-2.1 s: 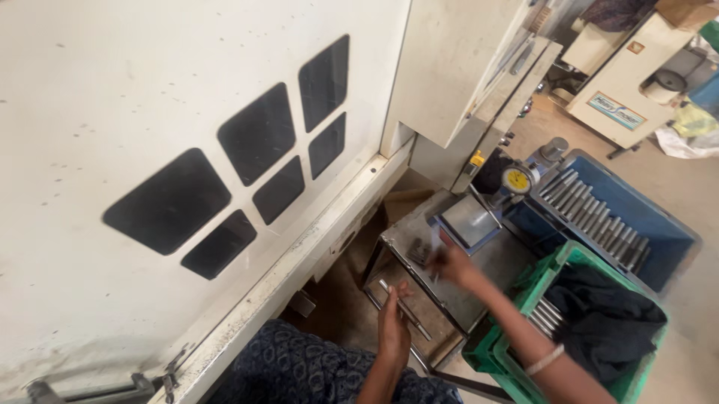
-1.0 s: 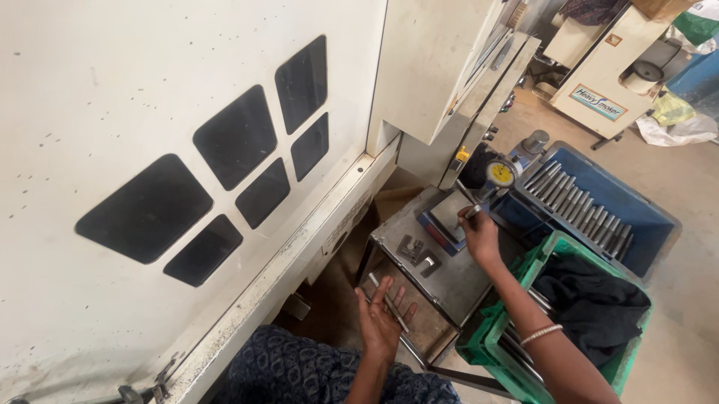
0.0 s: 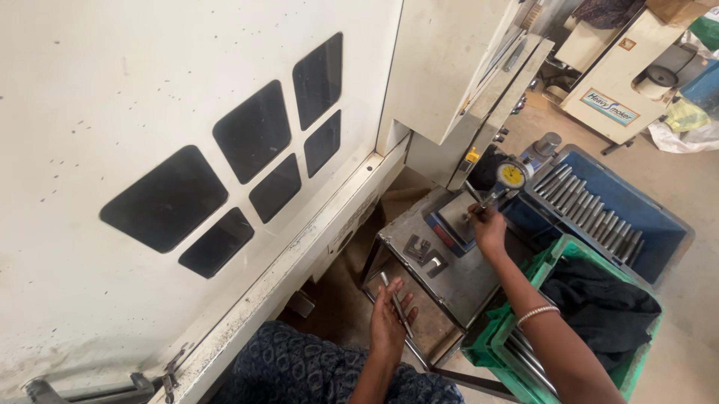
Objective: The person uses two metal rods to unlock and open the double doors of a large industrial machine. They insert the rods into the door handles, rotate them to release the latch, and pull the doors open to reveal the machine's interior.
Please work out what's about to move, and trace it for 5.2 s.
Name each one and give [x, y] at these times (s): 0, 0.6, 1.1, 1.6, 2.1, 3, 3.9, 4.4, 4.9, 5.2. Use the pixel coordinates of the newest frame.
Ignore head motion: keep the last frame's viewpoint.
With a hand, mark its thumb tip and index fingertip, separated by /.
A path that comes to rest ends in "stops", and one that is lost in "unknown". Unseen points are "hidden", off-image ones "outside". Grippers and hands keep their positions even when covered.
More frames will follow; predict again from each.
shiny steel rod: [397, 304] [397, 305] [396, 306] [394, 307] [392, 306] [401, 258] [351, 291] [326, 287] [332, 307] [330, 313]
shiny steel rod: [481, 211] [484, 207] [480, 213] [486, 203] [486, 203] [404, 254] [349, 286] [352, 273] [356, 291] [356, 302]
dark U-shaped snap gauge: [417, 248] [417, 248] [417, 248] [417, 248] [417, 248] [417, 248] [362, 283] [323, 307] [327, 314] [324, 318]
left hand: [379, 285]/[401, 280] [383, 286]/[400, 282] [385, 287]/[400, 285] [382, 289]/[397, 285] [387, 291]/[372, 280] [381, 286]/[390, 276] [337, 288]/[358, 286] [300, 280]/[332, 293] [322, 278]/[346, 300] [323, 278]/[339, 301]
right hand: [470, 214]/[472, 210] [469, 214]/[471, 210] [465, 220]/[467, 216] [472, 210]/[473, 207] [473, 211]/[473, 209] [399, 270]/[405, 260] [353, 304]/[355, 293] [349, 290]/[343, 283] [355, 309]/[350, 305] [345, 325]/[345, 310]

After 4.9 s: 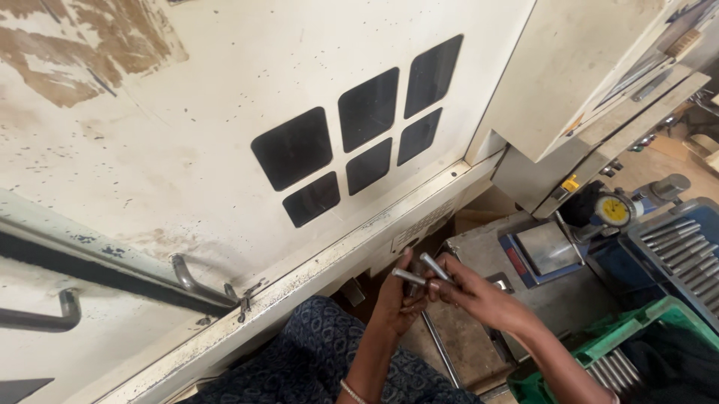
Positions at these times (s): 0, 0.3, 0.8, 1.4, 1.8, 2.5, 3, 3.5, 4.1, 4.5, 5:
shiny steel rod: [412, 278] [409, 283] [413, 290] [409, 279] [409, 270] [401, 283] [423, 293] [508, 264] [546, 253] [537, 254] [526, 259]
shiny steel rod: [438, 269] [436, 280] [435, 291] [424, 286] [424, 255] [427, 269] [440, 287] [522, 269] [565, 252] [554, 250] [542, 252]
dark U-shaped snap gauge: [416, 278] [413, 281] [417, 284] [397, 290] [407, 281] [410, 277] [427, 291] [458, 273] [486, 247] [486, 255] [486, 255]
U-shaped snap gauge with bright jaws: [500, 284] [500, 284] [500, 284] [500, 284] [500, 284] [500, 284] [500, 284] [500, 284] [500, 284] [477, 280] [449, 276]
left hand: [407, 250]/[426, 276] [409, 250]/[418, 276] [412, 255]/[416, 279] [389, 263]/[401, 284] [393, 260]/[403, 285] [402, 255]/[419, 276] [426, 261]/[433, 280] [453, 251]/[462, 267] [496, 259]/[492, 241] [515, 288]/[508, 268] [504, 270]/[501, 277]
right hand: [435, 286]/[429, 282] [423, 298]/[423, 285] [408, 308]/[411, 299] [405, 293]/[406, 302] [419, 277]/[419, 273] [417, 291]/[425, 288] [420, 307]/[420, 293] [495, 265]/[502, 281] [546, 238]/[539, 250] [536, 238]/[531, 249] [529, 250]/[520, 248]

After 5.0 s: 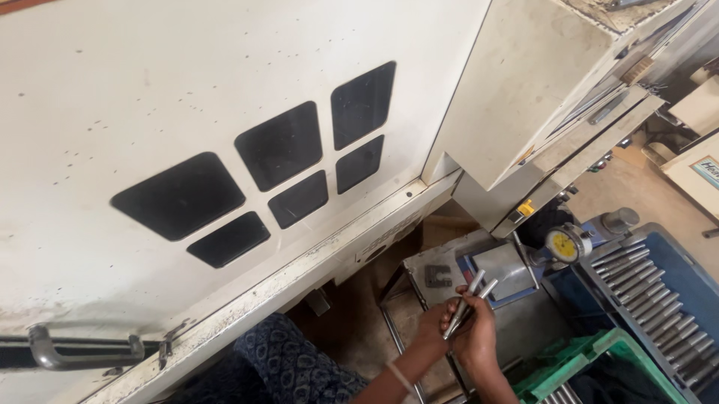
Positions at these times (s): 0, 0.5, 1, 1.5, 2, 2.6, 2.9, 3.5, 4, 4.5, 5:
shiny steel rod: [464, 303] [377, 300] [315, 318] [309, 320] [321, 331] [321, 337] [342, 347] [314, 351] [304, 330] [303, 334] [351, 308]
shiny steel rod: [481, 296] [394, 296] [343, 319] [338, 319] [351, 331] [350, 339] [367, 354] [318, 328] [309, 350] [343, 334] [371, 321]
U-shaped snap gauge with bright jaws: [394, 307] [355, 305] [326, 319] [327, 323] [338, 320] [338, 326] [339, 319] [314, 317] [319, 317] stops
left hand: [450, 303]/[445, 311] [336, 286]/[347, 297] [299, 291]/[319, 299] [303, 291]/[318, 313] [313, 302]/[321, 327] [313, 308]/[322, 334] [313, 308]/[327, 325] [283, 304]/[308, 307] [290, 297]/[309, 316] [296, 297]/[314, 319] [292, 296]/[317, 309]
right hand: [468, 294]/[459, 290] [382, 310]/[378, 302] [328, 338]/[336, 327] [331, 338]/[330, 328] [325, 351]/[322, 339] [323, 359]/[323, 355] [334, 365]/[334, 355] [316, 339]/[318, 310] [320, 348]/[305, 315] [322, 348]/[319, 328] [337, 320]/[344, 324]

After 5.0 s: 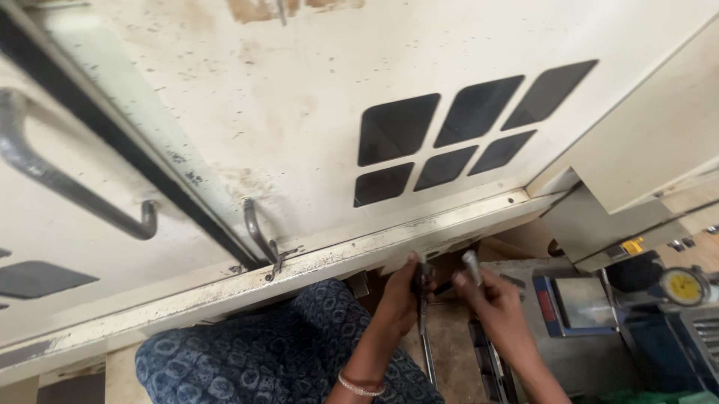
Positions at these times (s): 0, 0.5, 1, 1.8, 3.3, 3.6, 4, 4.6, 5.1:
shiny steel rod: [471, 273] [490, 303] [589, 326] outside hidden hidden hidden hidden hidden
shiny steel rod: [480, 292] [499, 291] [594, 334] outside hidden hidden hidden hidden hidden
U-shaped snap gauge with bright jaws: [425, 278] [478, 289] [511, 310] hidden [518, 306] [518, 306] [518, 306] [518, 306] hidden
pair of steel rods: hidden hidden hidden hidden [595, 403] [640, 402] [475, 329] [361, 283] [293, 308]
left hand: [414, 250]/[432, 267] [470, 264]/[488, 278] [511, 297]/[508, 300] [569, 288]/[577, 298] [556, 322]/[562, 329] [564, 337]/[561, 323] [526, 358]/[512, 279] [254, 287]/[305, 232] [215, 288]/[257, 267]
right hand: [458, 279]/[458, 286] [496, 296]/[483, 292] [597, 323]/[592, 318] outside outside/[591, 403] [640, 388]/[633, 384] [498, 298]/[486, 291] [385, 246]/[375, 247] [256, 298]/[245, 305]

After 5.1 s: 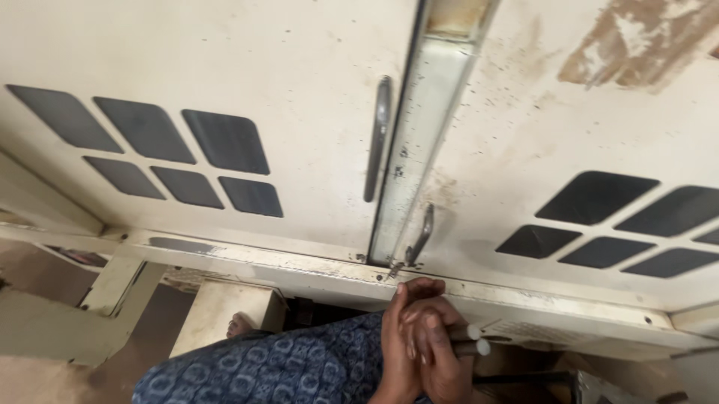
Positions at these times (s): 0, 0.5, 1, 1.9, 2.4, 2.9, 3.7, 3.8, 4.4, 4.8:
pair of steel rods: [461, 340] [460, 308] [424, 263] [418, 269] [427, 268] [423, 269] [422, 274] stops
cream sliding machine door with large handle: [213, 123] [213, 123] [219, 116] [241, 125] [233, 133] [219, 135] [208, 136] [209, 137] [208, 138] [207, 144]
left hand: [397, 285]/[432, 284] [361, 239]/[380, 223] [389, 157]/[398, 174] [386, 158]/[393, 174] [388, 154]/[392, 181] [384, 156]/[390, 181] [396, 157]/[399, 185] [395, 156]/[397, 187] stops
right hand: [429, 313]/[413, 312] [478, 275]/[459, 246] [432, 238]/[416, 245] [417, 244]/[408, 254] [415, 246]/[409, 255] stops

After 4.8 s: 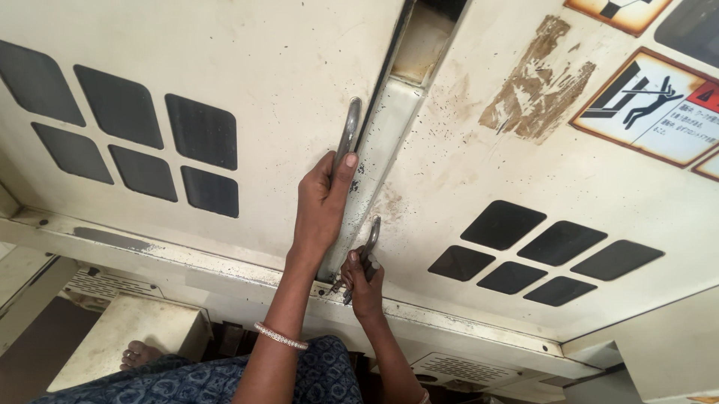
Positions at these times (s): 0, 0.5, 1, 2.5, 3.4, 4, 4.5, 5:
pair of steel rods: [358, 279] [355, 278] [350, 265] [349, 258] stops
cream sliding machine door with large handle: [189, 123] [180, 120] [180, 125] [185, 161] [182, 156] stops
right hand: [352, 252]/[349, 263] [351, 251]/[350, 265] [330, 253]/[327, 256] [334, 248]/[330, 254] [336, 250]/[338, 253] [330, 249]/[328, 248] stops

